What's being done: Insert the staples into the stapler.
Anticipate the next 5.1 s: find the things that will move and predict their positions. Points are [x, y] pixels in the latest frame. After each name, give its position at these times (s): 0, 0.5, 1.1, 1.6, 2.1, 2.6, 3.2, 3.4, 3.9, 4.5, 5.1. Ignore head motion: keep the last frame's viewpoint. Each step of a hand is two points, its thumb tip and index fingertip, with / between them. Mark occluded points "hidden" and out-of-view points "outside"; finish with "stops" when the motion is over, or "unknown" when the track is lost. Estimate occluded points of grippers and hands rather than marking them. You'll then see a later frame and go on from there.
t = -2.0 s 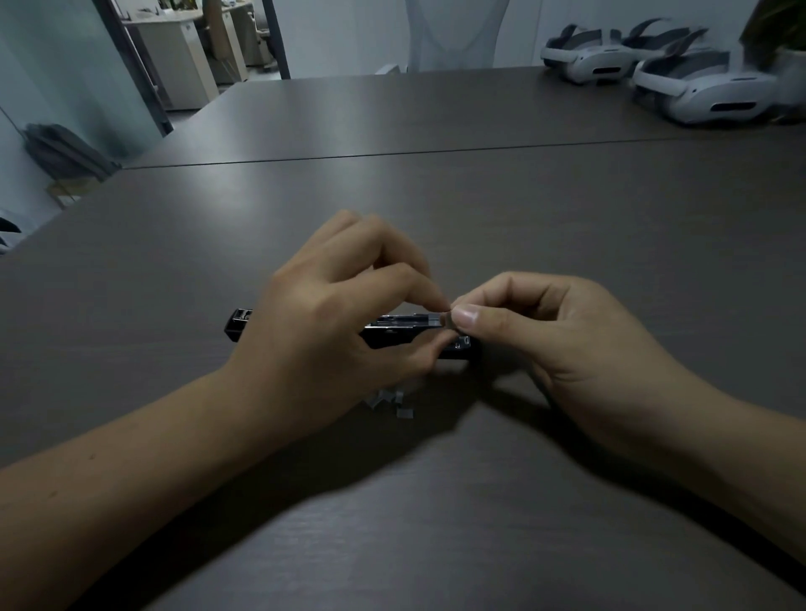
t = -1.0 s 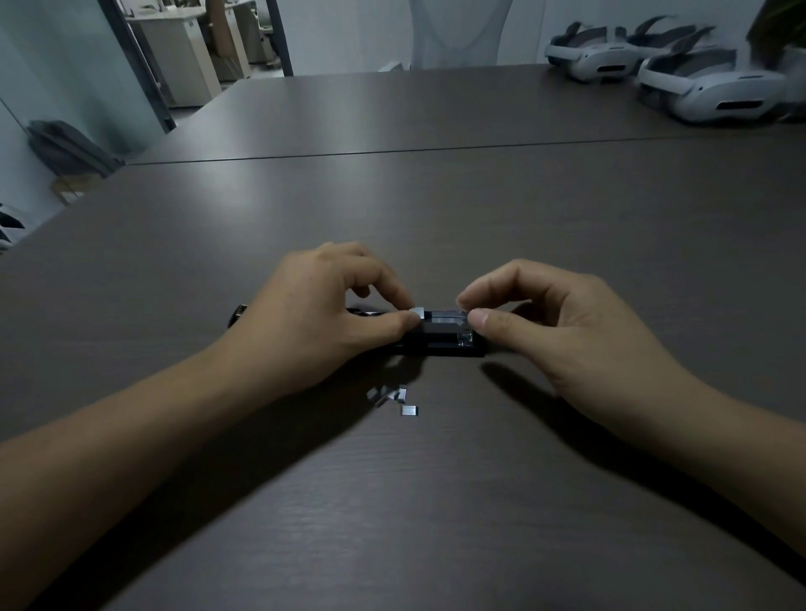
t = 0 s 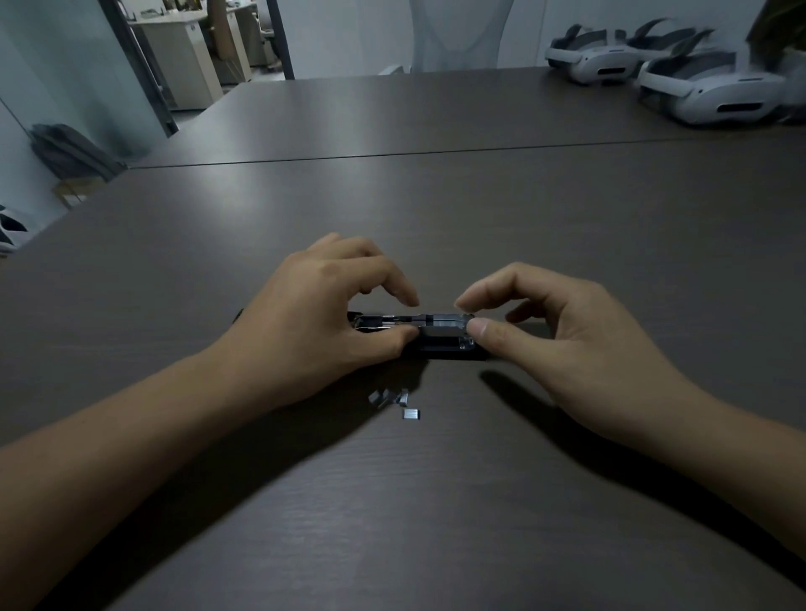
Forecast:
black stapler: [365, 326] [368, 332] [370, 333] [419, 338] [422, 340] [380, 351] [378, 336] [378, 336] [378, 336] [378, 336] [400, 343]
short silver staple strip: [411, 413] [411, 413] [411, 413] [411, 413] [411, 415] [440, 390] [454, 329] [459, 325] [459, 324] [463, 332] [418, 308]
left hand: [415, 330]/[415, 306] [413, 343]/[411, 329] [416, 349]/[427, 326] [403, 433]/[443, 400] [411, 419]/[438, 410] [426, 385]/[437, 367] [451, 336]/[445, 313] [456, 333]/[453, 300] [452, 331]/[440, 318] [463, 344]/[444, 322] [418, 319]/[415, 305]
right hand: [473, 325]/[467, 315] [478, 322]/[473, 308] [474, 328]/[467, 310] [474, 331]/[465, 313] [470, 335]/[462, 316] [470, 333]/[460, 318] [478, 342]/[460, 351] [474, 331]/[462, 342] [471, 328]/[461, 343] [466, 344]/[480, 347] [468, 347]/[462, 316]

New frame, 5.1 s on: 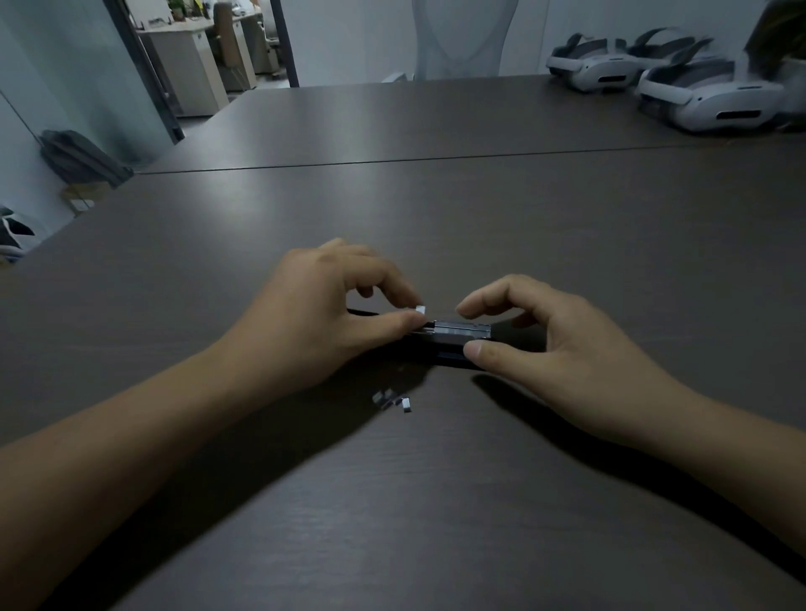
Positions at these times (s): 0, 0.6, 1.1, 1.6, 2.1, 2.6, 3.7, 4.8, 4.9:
black stapler: [403, 344] [399, 347] [378, 325] [378, 330] [372, 324] [422, 342] [402, 347] stops
short silver staple strip: [421, 310] [426, 322] [422, 327] [425, 327] hidden hidden hidden hidden hidden
short silver staple strip: [405, 404] [405, 404] [405, 404] [405, 404] [405, 404] [401, 398] [466, 311] [415, 322] [415, 323]
left hand: [421, 320]/[418, 307] [426, 327]/[423, 319] [420, 338]/[425, 318] [417, 343]/[420, 329] [411, 329]/[417, 322] [422, 414]/[409, 383] [455, 317]/[451, 303] [410, 326]/[408, 317] [408, 326]/[408, 319]
right hand: [470, 348]/[464, 318] [472, 346]/[460, 329] [472, 346]/[462, 329] [471, 345]/[462, 329] [467, 350]/[461, 326] [468, 350]/[462, 329] [478, 318]/[465, 328] [475, 326]/[467, 319] [474, 328]/[467, 321]

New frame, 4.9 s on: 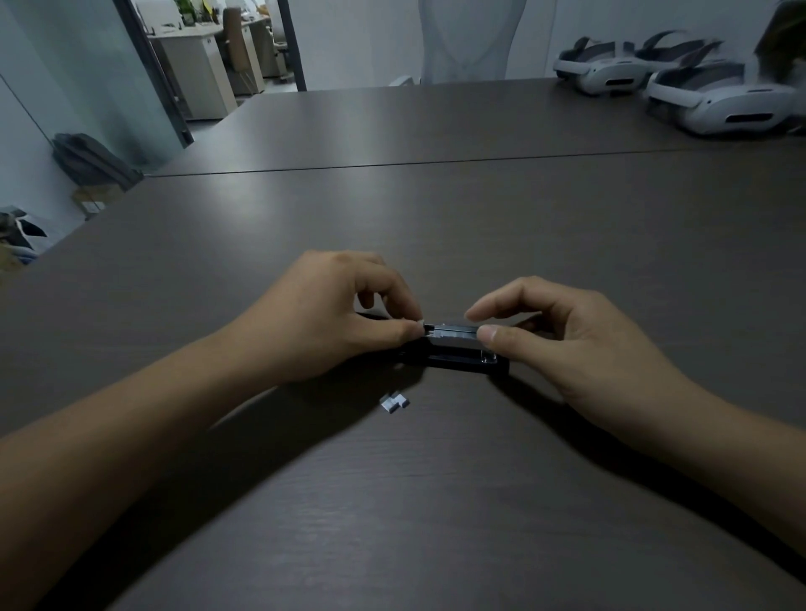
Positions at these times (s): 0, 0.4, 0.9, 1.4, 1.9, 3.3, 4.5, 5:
black stapler: [409, 350] [411, 351] [411, 351] [414, 350] [406, 348] [402, 346] [395, 340] [390, 346]
left hand: [415, 329]/[416, 322] [420, 329]/[420, 321] [428, 328]/[426, 321] [427, 327]/[427, 323] [419, 318]/[414, 320] [436, 322]/[438, 319] [424, 316]/[436, 320] [425, 316]/[437, 322]

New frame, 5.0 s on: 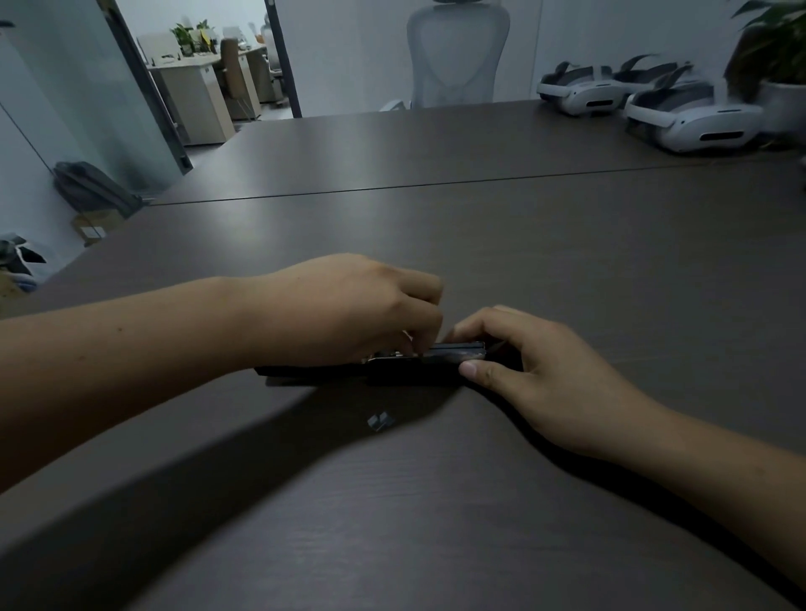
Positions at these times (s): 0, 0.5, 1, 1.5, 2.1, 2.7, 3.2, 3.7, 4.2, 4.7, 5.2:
black stapler: [375, 369] [370, 372] [369, 372] [371, 359] [371, 359] [371, 359] [371, 359] [371, 359] [410, 374] [413, 376] [374, 360]
short silver staple strip: hidden hidden [418, 350] [447, 350] [446, 339] [448, 337] [444, 337] [406, 349] [408, 352] [415, 355] [415, 356]
left hand: [409, 338]/[421, 344] [404, 350]/[415, 352] [408, 342]/[412, 338] [432, 346]/[435, 342] [438, 346]/[429, 331] [438, 349]/[429, 328] [441, 342]/[429, 332] [407, 359]/[400, 349] [413, 359]/[407, 350] [418, 357]/[412, 352] [407, 366]/[408, 343]
right hand: [465, 365]/[451, 348] [464, 366]/[448, 349] [462, 370]/[450, 349] [453, 359]/[449, 358] [456, 349]/[455, 353] [459, 346]/[456, 349] [466, 343]/[451, 350] [464, 360]/[449, 338] [458, 375]/[445, 335] stops

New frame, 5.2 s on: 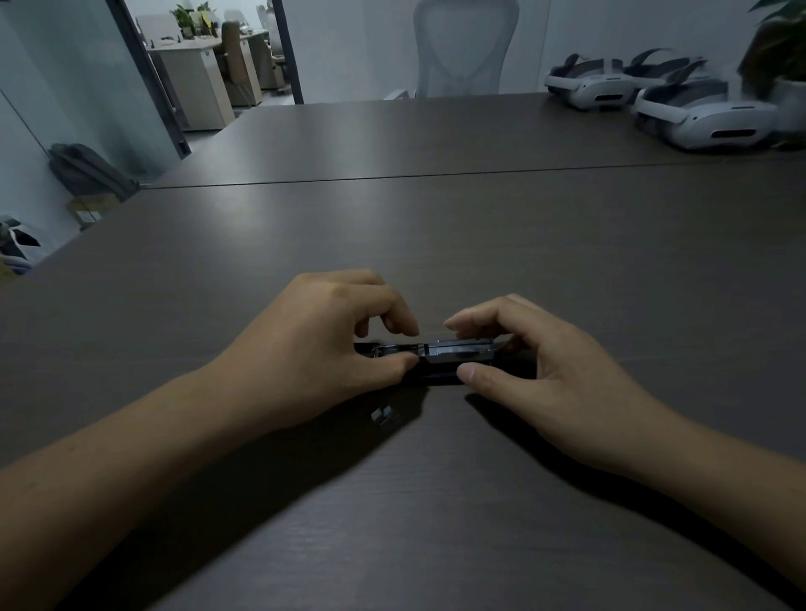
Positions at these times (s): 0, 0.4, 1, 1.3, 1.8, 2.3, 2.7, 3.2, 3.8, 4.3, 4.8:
black stapler: [382, 352] [382, 357] [381, 369] [382, 369] [388, 368] [373, 365] stops
short silver staple strip: [377, 415] [377, 415] [377, 415] [386, 404] [403, 385] [421, 364] [451, 350] [452, 349] [449, 348] [413, 345] [411, 347]
left hand: [414, 359]/[415, 336] [413, 371]/[421, 354] [380, 356]/[391, 346] [386, 402]/[365, 389] [389, 415]/[383, 398] [409, 368]/[403, 359] [436, 352]/[428, 342] [438, 352]/[432, 339] [438, 346]/[423, 339] [410, 347]/[404, 343] [410, 349]/[404, 342]
right hand: [466, 371]/[454, 334] [466, 371]/[454, 335] [465, 372]/[453, 336] [465, 371]/[453, 335] [465, 370]/[453, 335] [465, 361]/[454, 347] [457, 355]/[449, 371] [461, 357]/[456, 362] [466, 354]/[461, 365] [469, 351]/[462, 349] [470, 354]/[462, 350]

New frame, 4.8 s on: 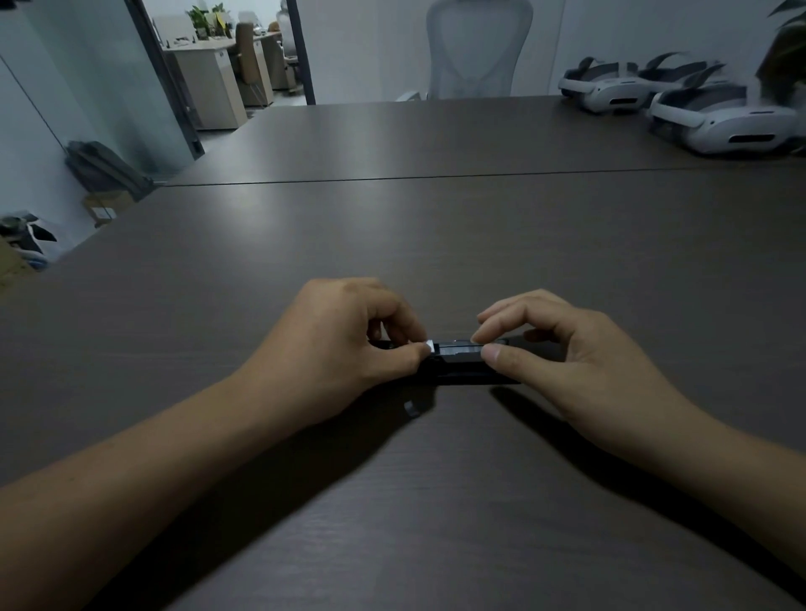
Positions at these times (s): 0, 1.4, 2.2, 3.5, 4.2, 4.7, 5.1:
black stapler: [426, 368] [396, 364] [419, 364] [403, 363] stops
short silver staple strip: [411, 408] [411, 408] hidden [473, 343] [435, 324] [424, 346] [423, 349]
left hand: [429, 348]/[422, 341] [427, 374]/[428, 356] [429, 421]/[419, 390] [462, 349]/[455, 332] [433, 330]/[430, 320] [425, 346]/[426, 341] [424, 345]/[422, 342]
right hand: [488, 353]/[481, 349] [486, 360]/[484, 347] [485, 363]/[483, 346] [485, 349]/[473, 362] [490, 335]/[485, 333] stops

